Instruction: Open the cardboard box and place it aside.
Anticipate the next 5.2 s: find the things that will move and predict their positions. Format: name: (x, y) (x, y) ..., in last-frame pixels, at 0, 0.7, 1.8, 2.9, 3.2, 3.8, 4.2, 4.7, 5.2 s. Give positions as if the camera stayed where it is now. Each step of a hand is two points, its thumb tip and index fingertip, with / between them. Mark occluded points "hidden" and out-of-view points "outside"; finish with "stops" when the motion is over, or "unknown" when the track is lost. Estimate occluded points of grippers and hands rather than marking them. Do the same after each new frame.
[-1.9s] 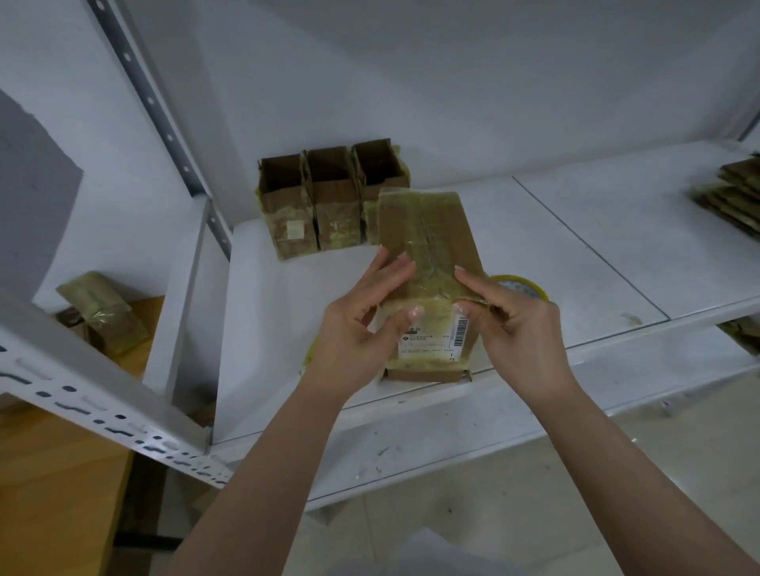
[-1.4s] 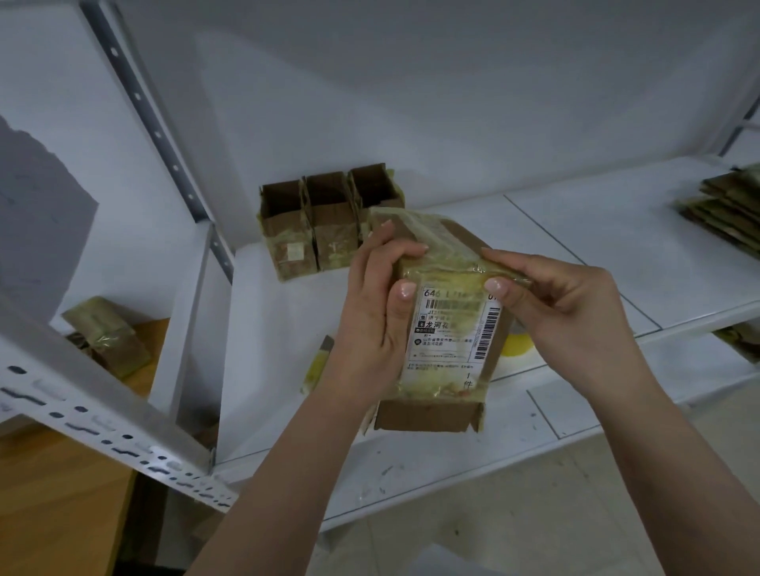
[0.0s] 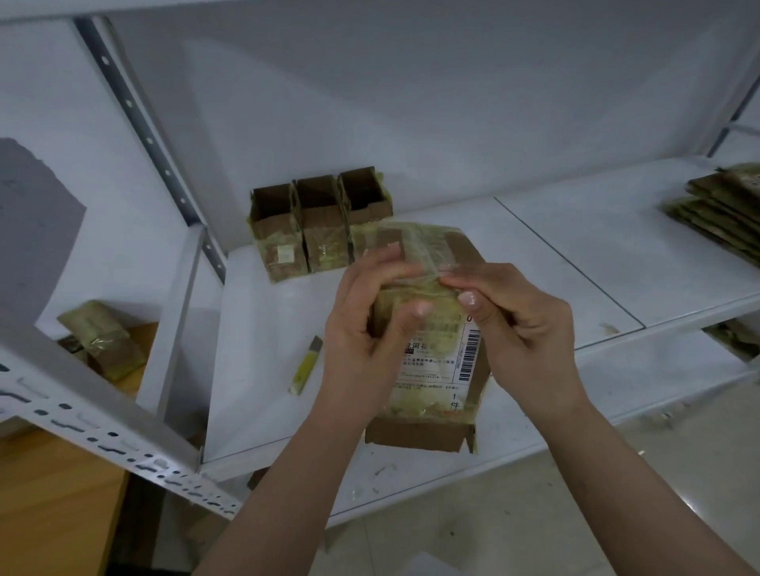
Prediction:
large cardboard box with white labels: (427, 327) (401, 320) (389, 315) (386, 318) (389, 318) (388, 345) (401, 341) (409, 335) (385, 333)
left hand: (425, 292)/(419, 266) (397, 288)/(392, 280) (353, 285)/(351, 253) (372, 347)/(373, 315) (362, 348)/(369, 316) (330, 296)/(352, 262) (357, 291)/(376, 286) (343, 285)/(367, 274) (366, 323)/(366, 301)
right hand: (461, 288)/(450, 269) (443, 298)/(429, 261) (407, 296)/(412, 269) (414, 347)/(415, 311) (422, 343)/(420, 315) (434, 324)/(433, 286) (431, 309)/(434, 272) (472, 276)/(445, 258) (426, 321)/(411, 301)

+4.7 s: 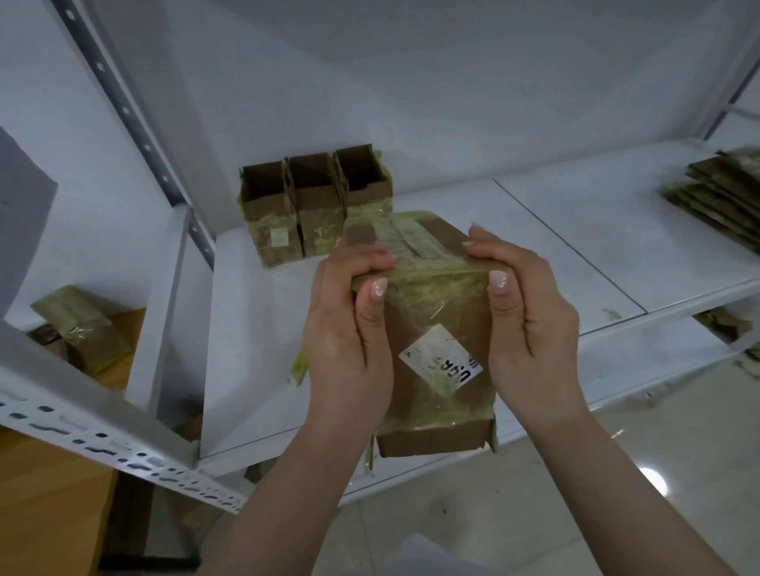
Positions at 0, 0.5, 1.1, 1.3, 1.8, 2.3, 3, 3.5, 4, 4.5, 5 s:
large cardboard box with white labels: (430, 327) (401, 323) (402, 320) (404, 320) (400, 323) (422, 275) (415, 321) (455, 184) (453, 210) (418, 187) (414, 183)
left hand: (358, 273)/(383, 260) (380, 313)/(377, 289) (397, 345)/(397, 329) (401, 353)/(403, 343) (361, 309)/(360, 273) (359, 182)/(359, 190) (363, 288)/(355, 305) (398, 165)/(396, 178) (367, 198)/(369, 205) (354, 214)/(363, 192) (380, 198)/(384, 178)
right hand: (500, 263)/(469, 243) (443, 310)/(426, 289) (413, 342)/(410, 313) (419, 351)/(411, 327) (472, 340)/(467, 287) (495, 314)/(499, 292) (440, 315)/(450, 295) (487, 211)/(508, 184) (505, 195)/(493, 195) (441, 156)/(447, 170) (465, 180)/(479, 159)

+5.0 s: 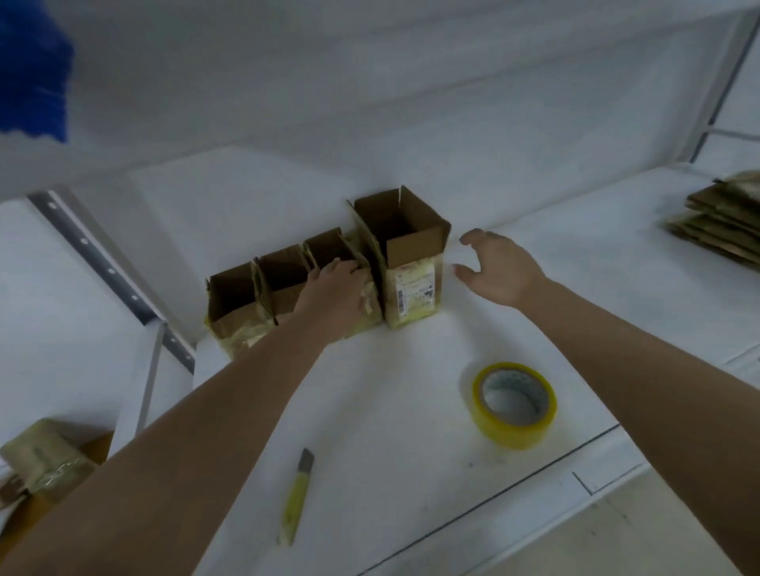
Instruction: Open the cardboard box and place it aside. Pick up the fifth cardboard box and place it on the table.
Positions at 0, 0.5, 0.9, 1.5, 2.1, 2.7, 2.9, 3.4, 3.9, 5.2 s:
cardboard box with red sticker: (739, 192) (739, 192) (739, 192) (739, 192) outside outside outside outside outside (392, 467)
left hand: (362, 295)/(364, 269) (675, 316)/(662, 285) outside outside outside/(738, 177) outside outside outside/(744, 154) (692, 326)/(731, 341) (293, 411)/(299, 390)
right hand: (452, 265)/(464, 238) outside outside outside outside outside outside outside outside (476, 356)/(426, 392)

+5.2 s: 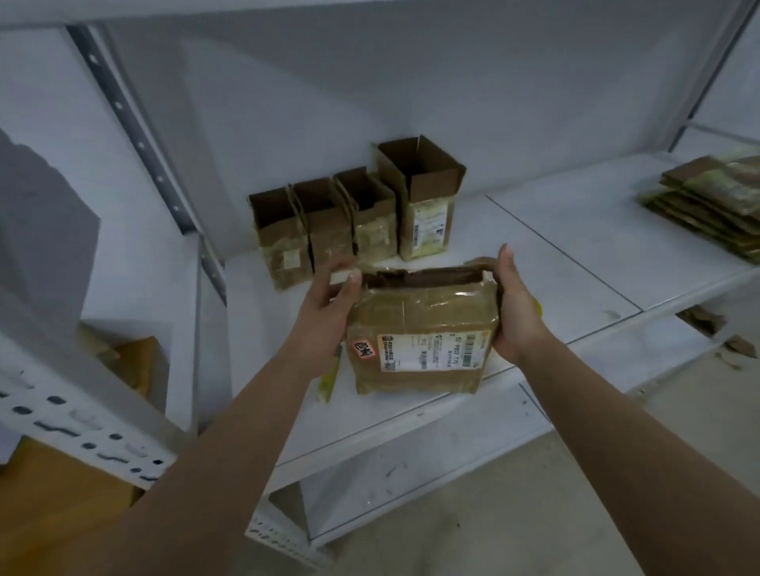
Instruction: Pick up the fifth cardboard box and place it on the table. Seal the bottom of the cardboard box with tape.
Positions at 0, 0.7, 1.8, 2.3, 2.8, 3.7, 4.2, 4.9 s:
cardboard box with red sticker: (423, 330) (430, 336) (436, 341) stops
yellow tape roll: (534, 309) (534, 309) (502, 273) (466, 283) (460, 283) (461, 274) (475, 276) (451, 284)
left hand: (361, 271)/(360, 263) (412, 306)/(409, 274) (456, 270)/(437, 228) (421, 260)/(437, 256) (402, 264)/(419, 260) (392, 258)/(377, 248) (351, 272)/(328, 261) (356, 316)/(339, 320)
right hand: (496, 247)/(457, 271) (500, 274)/(491, 264) (464, 255)/(477, 200) (427, 273)/(443, 223) (439, 337)/(432, 250) (458, 264)/(449, 274) (412, 235)/(444, 259) (387, 244)/(418, 257)

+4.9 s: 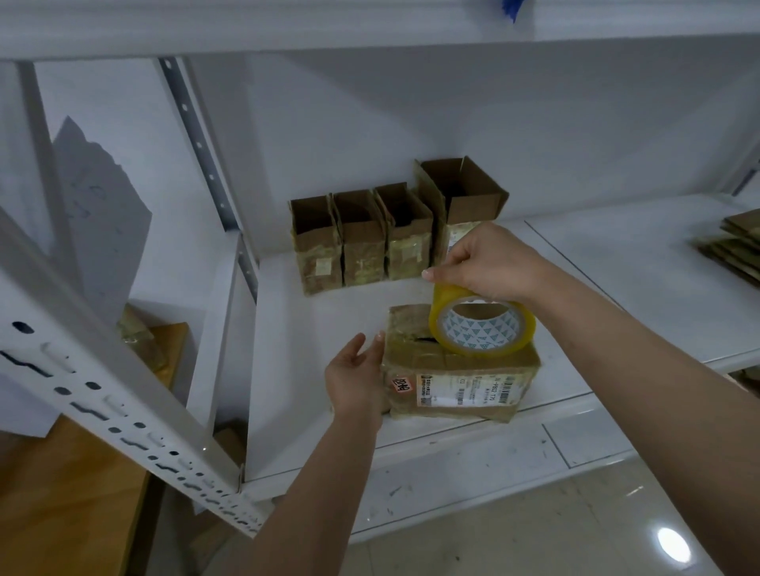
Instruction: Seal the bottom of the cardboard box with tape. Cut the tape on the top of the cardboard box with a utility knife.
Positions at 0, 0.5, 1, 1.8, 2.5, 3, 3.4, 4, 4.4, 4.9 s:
cardboard box with red sticker: (456, 369) (456, 369) (463, 369) (462, 369) (461, 370) (444, 363) (447, 356) (437, 349) stops
yellow tape roll: (481, 318) (484, 314) (477, 306) (597, 359) (591, 380) (575, 404) (561, 394) (547, 392) (544, 392) (531, 405)
yellow utility knife: (379, 408) (379, 408) (379, 408) (379, 408) (379, 408) (379, 408) (379, 408) (348, 383) (514, 294) (522, 327)
left hand: (379, 333)/(362, 334) (377, 293)/(364, 283) (445, 378)/(434, 293) (434, 380)/(442, 288) (444, 386)/(471, 303) (476, 389)/(504, 325) (428, 357)/(399, 273) (334, 377)/(332, 379) (494, 279)/(495, 311) (488, 320)/(485, 349)
right hand: (419, 267)/(449, 283) (434, 262)/(443, 272) (489, 261)/(471, 275) (520, 307)/(571, 323) (516, 338)/(568, 348) (509, 346)/(538, 368) (514, 334)/(524, 345) (505, 333)/(512, 344) (526, 344)/(510, 341) (516, 370)/(513, 360)

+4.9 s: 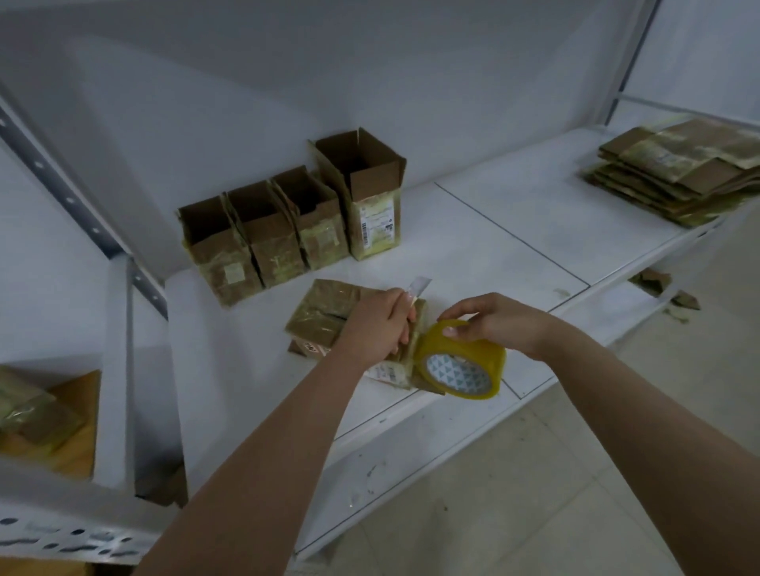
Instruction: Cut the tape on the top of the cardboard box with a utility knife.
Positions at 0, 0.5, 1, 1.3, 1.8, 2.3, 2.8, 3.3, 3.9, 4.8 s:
cardboard box with red sticker: (356, 333) (371, 334) (376, 332) (369, 334) (366, 333) (378, 364) (350, 379) stops
yellow tape roll: (461, 360) (507, 376) (507, 385) (491, 402) (540, 418) (521, 382) (472, 386) (441, 392) (466, 395) (446, 420)
yellow utility knife: (410, 297) (450, 328) (474, 328) (452, 307) (455, 309) (444, 371) (333, 407) (307, 404) (205, 423) (219, 391)
left hand: (406, 290)/(409, 319) (423, 322)/(413, 348) (427, 314)/(422, 337) (433, 312)/(406, 315) (426, 323)/(401, 303) (400, 382)/(417, 324) (373, 310)/(359, 324) (375, 316)/(377, 350) (268, 366)/(268, 399) (294, 333)/(310, 351)
right hand: (440, 331)/(437, 323) (467, 328)/(460, 336) (470, 331)/(465, 339) (465, 347)/(461, 365) (511, 365)/(512, 380) (490, 319)/(480, 329) (426, 328)/(421, 340) (412, 334)/(400, 320) (398, 353)/(414, 359) (395, 377)/(407, 385)

